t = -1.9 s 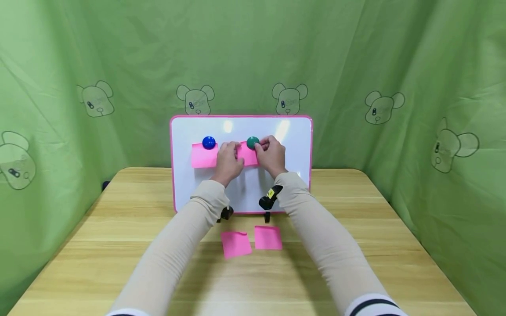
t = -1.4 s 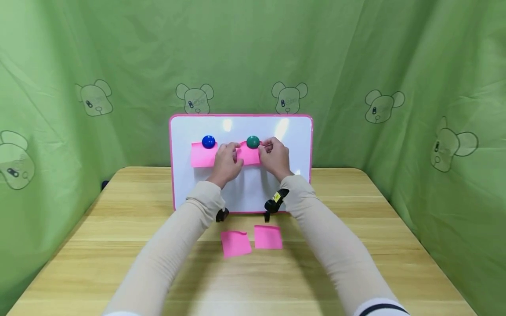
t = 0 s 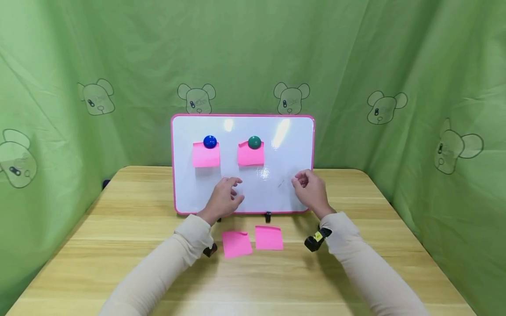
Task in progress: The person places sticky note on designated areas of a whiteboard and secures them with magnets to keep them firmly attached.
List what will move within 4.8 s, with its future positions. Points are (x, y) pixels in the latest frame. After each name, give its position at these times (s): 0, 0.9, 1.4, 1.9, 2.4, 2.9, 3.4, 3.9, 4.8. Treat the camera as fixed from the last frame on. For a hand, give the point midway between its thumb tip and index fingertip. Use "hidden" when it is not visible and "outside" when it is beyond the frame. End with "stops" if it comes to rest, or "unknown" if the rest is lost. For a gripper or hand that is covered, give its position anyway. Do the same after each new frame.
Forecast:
pink sticky note: (237, 244) (237, 244) (237, 244) (237, 244) (237, 245) (237, 243) (241, 238) (241, 230) (243, 214)
blue round magnet: hidden (323, 230) (323, 228) (323, 226) (322, 225) (322, 226) (321, 227) (320, 225) (319, 216)
left hand: (256, 189) (252, 219) (250, 225) (250, 227) (246, 232) (244, 229) (249, 226) (251, 223) (253, 211)
right hand: (306, 179) (325, 209) (327, 220) (327, 224) (326, 223) (329, 219) (330, 218) (330, 215) (329, 206)

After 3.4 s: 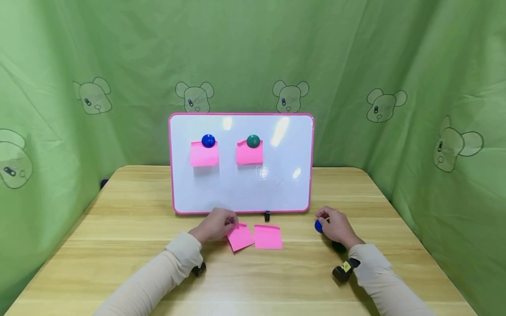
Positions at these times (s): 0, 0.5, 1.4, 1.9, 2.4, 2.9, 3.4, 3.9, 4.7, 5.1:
pink sticky note: (240, 237) (240, 229) (242, 213) (246, 210) (252, 205) (259, 200) (265, 196) (270, 188) (280, 173) (279, 165)
blue round magnet: (320, 226) (319, 223) (318, 214) (314, 209) (313, 201) (313, 195) (314, 188) (313, 182) (311, 167) (308, 159)
left hand: (248, 225) (250, 222) (252, 210) (256, 208) (259, 204) (266, 200) (272, 195) (276, 189) (285, 173) (285, 165)
right hand: (329, 217) (329, 213) (328, 205) (326, 202) (326, 197) (327, 191) (327, 184) (326, 178) (325, 164) (322, 158)

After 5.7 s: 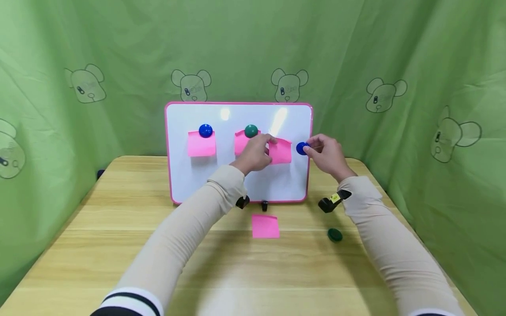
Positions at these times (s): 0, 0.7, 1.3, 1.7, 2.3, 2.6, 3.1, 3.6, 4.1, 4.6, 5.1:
blue round magnet: (303, 148) (302, 146) (297, 141) (294, 138) (288, 134) stops
right hand: (317, 147) (316, 144) (311, 140) (310, 137) (304, 133) (303, 132) (304, 131) (305, 132) (305, 133) (305, 135) (313, 144)

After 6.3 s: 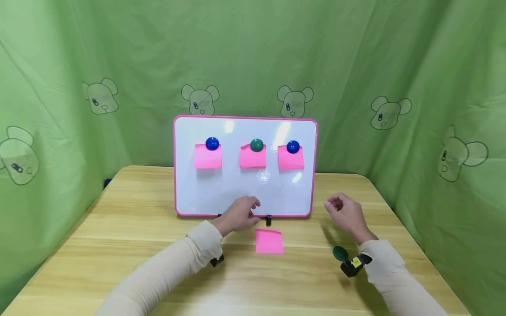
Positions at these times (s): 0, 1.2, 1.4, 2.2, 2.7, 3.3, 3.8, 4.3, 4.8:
pink sticky note: (270, 241) (270, 241) (270, 241) (269, 241) (268, 241) (265, 235) (257, 226) (245, 221) (237, 220)
green round magnet: (340, 254) (340, 254) (340, 254) (336, 251) (334, 250) (330, 238) (323, 232) (315, 220) (304, 214)
left hand: (272, 212) (274, 238) (274, 240) (274, 240) (274, 241) (269, 229) (262, 221) (252, 218) (243, 216)
right hand: (338, 202) (338, 242) (340, 243) (339, 244) (339, 242) (339, 231) (332, 225) (322, 220) (313, 213)

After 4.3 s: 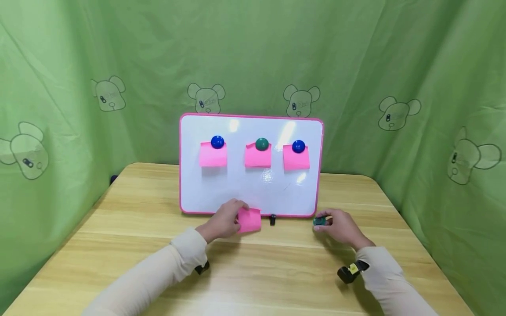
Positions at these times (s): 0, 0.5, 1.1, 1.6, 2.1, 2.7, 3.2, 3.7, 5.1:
pink sticky note: (249, 220) (241, 219) (232, 213) (224, 207) (220, 201) (216, 197) stops
green round magnet: (319, 221) (309, 214) (293, 204) (275, 194) (264, 190) (255, 188) (246, 187) (231, 186) (219, 182)
left hand: (256, 217) (247, 215) (237, 212) (230, 206) (224, 199) (221, 196) (219, 195) (217, 192) (219, 191)
right hand: (326, 221) (317, 214) (305, 202) (289, 195) (278, 189) (269, 188) (262, 187) (247, 186) (235, 181)

